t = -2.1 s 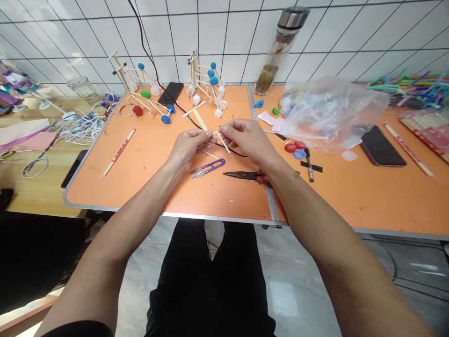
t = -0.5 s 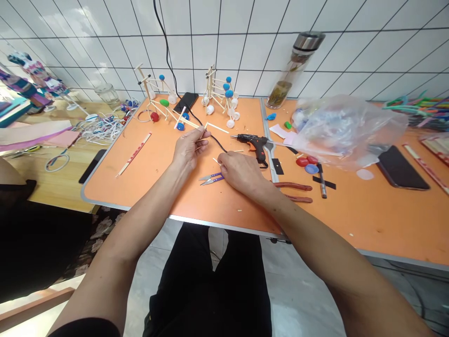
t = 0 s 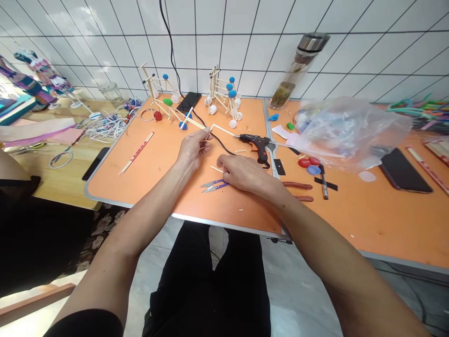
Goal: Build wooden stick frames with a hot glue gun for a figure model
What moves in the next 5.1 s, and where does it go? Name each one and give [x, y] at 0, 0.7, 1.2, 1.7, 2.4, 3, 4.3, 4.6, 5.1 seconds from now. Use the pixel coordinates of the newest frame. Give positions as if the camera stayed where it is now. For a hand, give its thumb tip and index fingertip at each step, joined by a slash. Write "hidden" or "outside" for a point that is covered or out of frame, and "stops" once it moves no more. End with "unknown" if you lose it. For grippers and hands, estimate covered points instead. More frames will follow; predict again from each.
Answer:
wooden stick frame: [204, 128] [204, 128] [208, 141] [203, 149] [208, 152] [216, 155] [212, 150] [212, 150] [216, 150]
short wooden stick: [218, 169] [220, 156] [247, 133] [243, 135] [242, 133] [248, 117] [226, 172] stops
left hand: [213, 125]/[208, 132] [211, 129]/[210, 133] [213, 142]/[211, 144] [202, 150]/[204, 153] [206, 150]/[207, 152] [247, 124]/[238, 123] [209, 151]/[216, 150] stops
right hand: [230, 170]/[220, 167] [229, 159]/[223, 162] [254, 142]/[246, 141] [252, 142]/[242, 141] [252, 142]/[241, 139] [246, 130]/[248, 131] [242, 154]/[230, 154] [242, 157]/[230, 158] [240, 158]/[231, 159]

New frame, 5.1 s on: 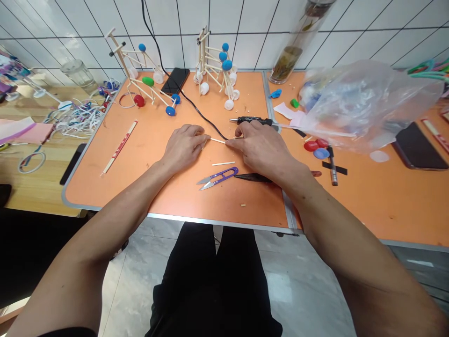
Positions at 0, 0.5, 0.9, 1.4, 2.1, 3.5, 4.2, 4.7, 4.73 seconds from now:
short wooden stick: [223, 163] [223, 163] [223, 163] [223, 163] [219, 162] [221, 129] [197, 106] stops
black hot glue gun: [255, 122] [255, 122] [255, 122] [255, 122] [255, 122] [255, 122] [259, 124] [260, 119] [262, 116]
left hand: [204, 142]/[211, 139] [204, 142]/[211, 140] [203, 142]/[211, 140] [203, 142]/[211, 140] [204, 134]/[206, 129] [211, 129]/[209, 129] [208, 100]/[198, 106] [203, 108]/[198, 109] [203, 108]/[198, 109]
right hand: [239, 146]/[228, 148] [237, 147]/[227, 148] [236, 146]/[228, 148] [239, 143]/[230, 147] [228, 155]/[228, 160] [226, 135]/[225, 131] [264, 133]/[269, 130] [266, 131]/[272, 122] [267, 129]/[273, 120]

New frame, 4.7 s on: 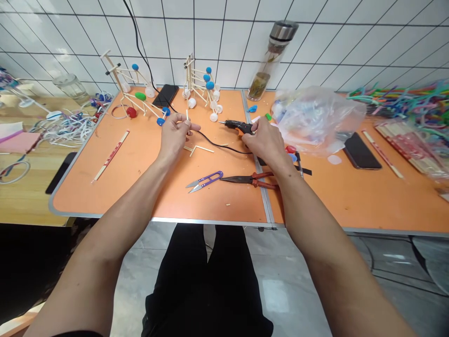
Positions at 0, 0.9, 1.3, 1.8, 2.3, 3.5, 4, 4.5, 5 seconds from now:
short wooden stick: [187, 119] [219, 146] [207, 126] [198, 122] stops
black hot glue gun: [241, 128] [258, 95] [258, 96] [261, 93] [243, 103] [239, 106] stops
left hand: [191, 121]/[187, 122] [215, 149]/[216, 152] [213, 125]/[209, 128] [204, 119]/[198, 123] [202, 118]/[201, 119] stops
right hand: [246, 139]/[251, 131] [260, 106]/[273, 104] [250, 108]/[258, 111] [265, 84]/[255, 111] [240, 107]/[236, 123] [238, 112]/[237, 127] stops

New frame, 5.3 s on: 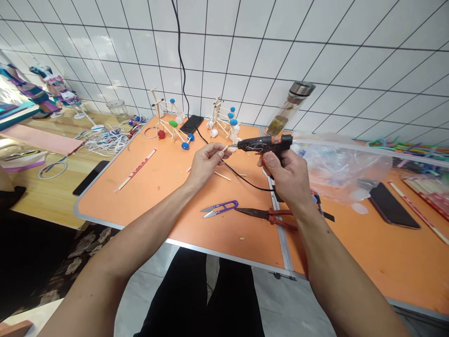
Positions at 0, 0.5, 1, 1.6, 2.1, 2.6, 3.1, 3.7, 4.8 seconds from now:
black hot glue gun: [266, 146] [266, 146] [267, 146] [266, 146] [265, 147] [270, 145] [268, 145] [267, 145] [254, 166]
right hand: [264, 151]/[261, 164] [264, 151]/[262, 164] [265, 150]/[262, 165] [264, 151]/[262, 164] [263, 151]/[261, 164] [268, 149]/[260, 160] [268, 149]/[259, 160] [266, 149]/[259, 161] [257, 165]/[261, 161]

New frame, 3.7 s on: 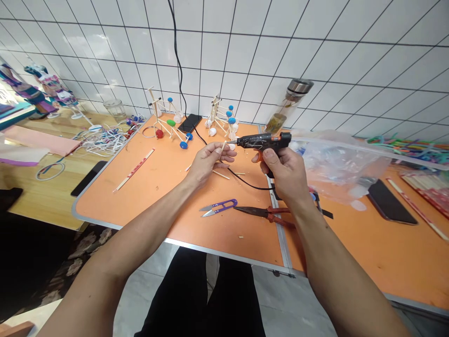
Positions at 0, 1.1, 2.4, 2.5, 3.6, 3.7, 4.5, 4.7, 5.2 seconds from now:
wooden stick frame: [215, 172] [215, 172] [209, 173] [209, 173] [217, 165] [217, 164] [207, 154] [206, 155] [209, 160]
short wooden stick: [222, 148] [220, 150] hidden hidden hidden hidden [233, 159] [238, 161] [241, 157]
black hot glue gun: [265, 143] [253, 165] [260, 169] stops
left hand: [227, 145]/[228, 149] [226, 148]/[223, 150] [202, 170]/[206, 171] [202, 171]/[205, 172] [210, 166]/[213, 167] [212, 168]/[215, 167] [209, 164]/[208, 161] [211, 165]/[208, 162] [224, 164]/[215, 171]
right hand: [264, 147]/[257, 160] [256, 163]/[259, 160] [233, 175]/[227, 174] [234, 175]/[228, 175] [219, 173]/[218, 176] [219, 173]/[218, 176] [230, 166]/[232, 161] [229, 166]/[233, 158] [243, 154]/[237, 154]

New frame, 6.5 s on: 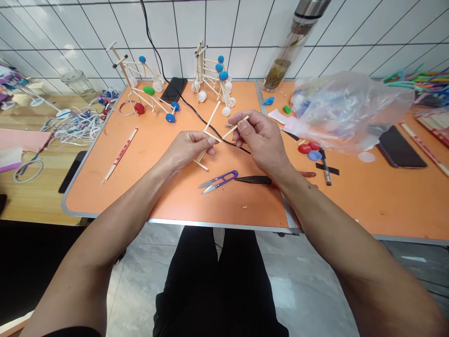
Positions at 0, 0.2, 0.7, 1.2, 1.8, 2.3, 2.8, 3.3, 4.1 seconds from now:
right hand: [236, 118]/[229, 125] [236, 119]/[229, 124] [234, 125]/[232, 111] [234, 124]/[234, 117] [232, 125]/[233, 118] stops

